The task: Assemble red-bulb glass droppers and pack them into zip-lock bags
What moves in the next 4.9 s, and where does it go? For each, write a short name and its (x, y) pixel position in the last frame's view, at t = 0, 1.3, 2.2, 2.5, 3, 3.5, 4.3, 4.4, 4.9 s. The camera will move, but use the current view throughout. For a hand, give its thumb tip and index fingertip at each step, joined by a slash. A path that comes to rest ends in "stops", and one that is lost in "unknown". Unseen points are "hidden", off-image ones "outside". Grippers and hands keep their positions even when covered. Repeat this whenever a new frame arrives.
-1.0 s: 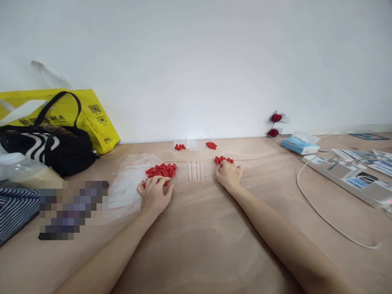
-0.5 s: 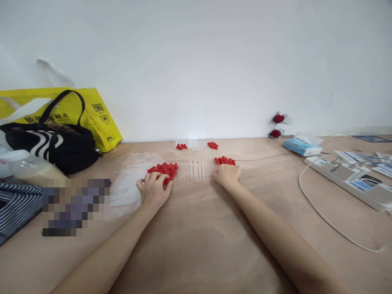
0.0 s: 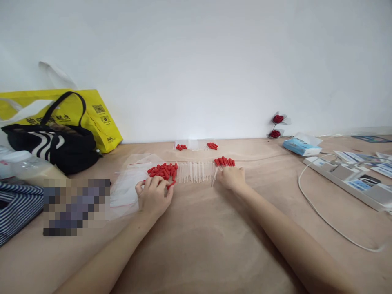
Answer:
red rubber bulb: (171, 184) (192, 195) (195, 203) (194, 205) (193, 203) (217, 163) hidden hidden hidden
clear glass dropper tube: (214, 176) (205, 194) (204, 203) (204, 204) (206, 201) (223, 171) hidden hidden hidden
left hand: (171, 185)/(169, 187) (191, 197)/(196, 197) (195, 203)/(197, 207) (197, 204)/(198, 208) (196, 203)/(197, 204) (173, 183)/(173, 180) (172, 183)/(170, 180) (173, 182)/(170, 180) (172, 179)/(171, 182)
right hand: (221, 172)/(222, 176) (209, 198)/(204, 197) (209, 202)/(206, 207) (207, 204)/(204, 208) (207, 202)/(205, 202) (224, 168)/(223, 169) (216, 171)/(216, 173) stops

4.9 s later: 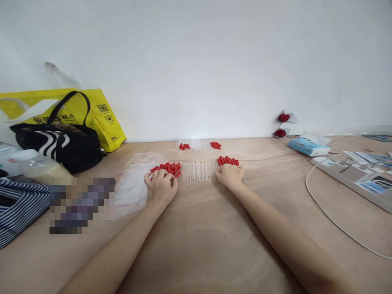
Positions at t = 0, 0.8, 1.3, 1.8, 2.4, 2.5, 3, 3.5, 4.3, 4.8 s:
red rubber bulb: (172, 179) (193, 199) (194, 199) (192, 194) (194, 194) (194, 195) (197, 203) (196, 205) (209, 172) (219, 161)
clear glass dropper tube: (216, 172) (219, 180) (214, 195) (212, 194) (209, 196) (208, 197) (208, 202) (208, 204) (218, 180) (224, 171)
left hand: (175, 178)/(174, 181) (199, 199)/(201, 197) (191, 202)/(193, 197) (194, 196)/(195, 195) (196, 195)/(199, 195) (196, 196)/(198, 197) (199, 203)/(200, 206) (201, 205)/(201, 208) (189, 190)/(191, 183) (173, 182)/(174, 180)
right hand: (220, 171)/(222, 173) (220, 181)/(220, 183) (222, 197)/(219, 196) (215, 193)/(217, 195) (212, 199)/(207, 199) (211, 201)/(207, 201) (214, 202)/(210, 204) (211, 203)/(207, 206) (218, 183)/(214, 180) (222, 168)/(221, 168)

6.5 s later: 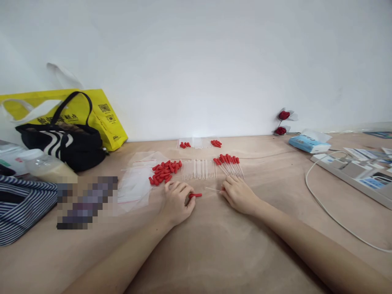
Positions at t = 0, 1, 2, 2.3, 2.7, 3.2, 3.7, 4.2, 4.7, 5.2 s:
red rubber bulb: (196, 195) (198, 190) (200, 200) (201, 201) (201, 201) (210, 166) (216, 162) stops
clear glass dropper tube: (215, 190) (212, 188) (210, 199) (210, 200) (211, 199) (220, 174) (223, 170) hidden hidden hidden
red rubber bulb: hidden hidden hidden hidden hidden hidden hidden (178, 164) (181, 163) (194, 196)
left hand: (192, 197)/(193, 197) (198, 191)/(201, 190) (202, 200)/(203, 203) (202, 201)/(203, 204) (203, 201)/(204, 204) (190, 185)/(189, 178) (173, 174)/(171, 173) (182, 161)/(178, 163) (181, 161)/(178, 164) (195, 197)/(194, 195)
right hand: (221, 191)/(224, 192) (216, 190)/(216, 193) (216, 199)/(214, 202) (214, 200)/(213, 203) (213, 199)/(212, 203) (219, 177)/(219, 179) (221, 167)/(225, 172) (219, 166)/(220, 168) stops

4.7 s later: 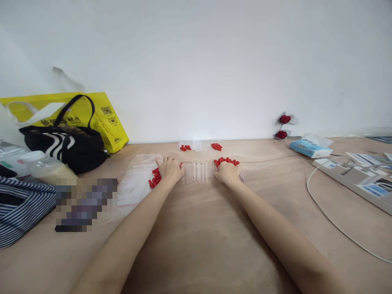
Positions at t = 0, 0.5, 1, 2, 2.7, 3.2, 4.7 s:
red rubber bulb: (181, 166) (193, 200) (191, 198) (192, 196) (194, 199) (196, 203) (216, 164)
clear glass dropper tube: hidden hidden (215, 172) (211, 193) (207, 200) (207, 202) (221, 173)
red rubber bulb: hidden (181, 180) (158, 197) (158, 197) (158, 197) (158, 197) hidden
left hand: (182, 164)/(178, 167) (194, 200)/(193, 199) (194, 199)/(194, 200) (195, 197)/(196, 197) (196, 198)/(198, 200) (198, 203)/(199, 206) (167, 193)/(161, 194)
right hand: (220, 171)/(219, 171) (219, 171)/(218, 171) (219, 168)/(219, 171) (215, 194)/(217, 196) (211, 200)/(210, 205) (212, 203)/(211, 206) (219, 168)/(218, 169)

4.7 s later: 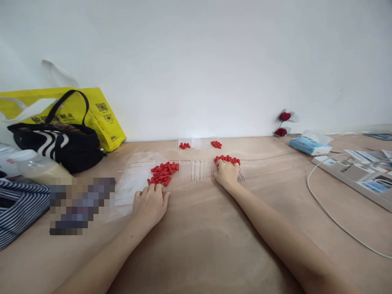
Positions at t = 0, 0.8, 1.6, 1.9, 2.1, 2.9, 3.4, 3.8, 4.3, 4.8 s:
red rubber bulb: hidden (179, 196) (195, 194) (196, 196) (194, 195) (199, 204) (198, 202) (213, 164) stops
clear glass dropper tube: hidden (213, 172) (209, 195) (209, 197) (209, 194) (209, 203) (209, 202) (221, 173) hidden hidden
left hand: (166, 192)/(161, 193) (182, 196)/(182, 194) (196, 196)/(199, 194) (197, 196)/(199, 196) (196, 196)/(199, 195) (201, 204)/(202, 207) (200, 203)/(201, 205) (179, 185)/(177, 177) (169, 182)/(166, 181) (170, 183)/(167, 183)
right hand: (219, 166)/(218, 167) (217, 171)/(217, 171) (217, 199)/(209, 198) (215, 202)/(208, 201) (218, 199)/(211, 199) (215, 203)/(210, 204) (211, 203)/(208, 202) (220, 174)/(218, 173) (217, 166)/(217, 168) (217, 170)/(217, 172)

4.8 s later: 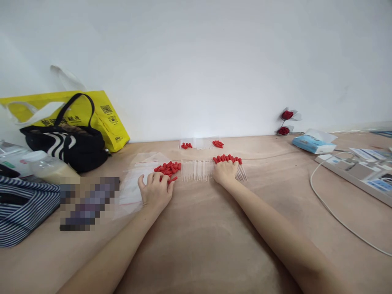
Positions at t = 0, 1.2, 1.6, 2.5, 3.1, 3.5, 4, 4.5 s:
red rubber bulb: (173, 179) (198, 192) (197, 193) (200, 205) (199, 187) (214, 163) stops
clear glass dropper tube: (214, 171) (213, 193) (209, 194) (210, 204) (212, 191) (218, 173) hidden hidden
red rubber bulb: hidden hidden hidden hidden hidden hidden (172, 171) (194, 192)
left hand: (173, 182)/(169, 182) (196, 195)/(202, 191) (198, 195)/(201, 195) (204, 206)/(204, 208) (195, 195)/(194, 187) (170, 180)/(166, 176) (177, 171)/(170, 170) (190, 195)/(190, 194)
right hand: (219, 169)/(219, 171) (219, 193)/(218, 197) (214, 199)/(211, 200) (213, 202)/(210, 205) (215, 191)/(213, 192) (219, 169)/(220, 170) (212, 177)/(217, 177) (218, 178)/(220, 180)

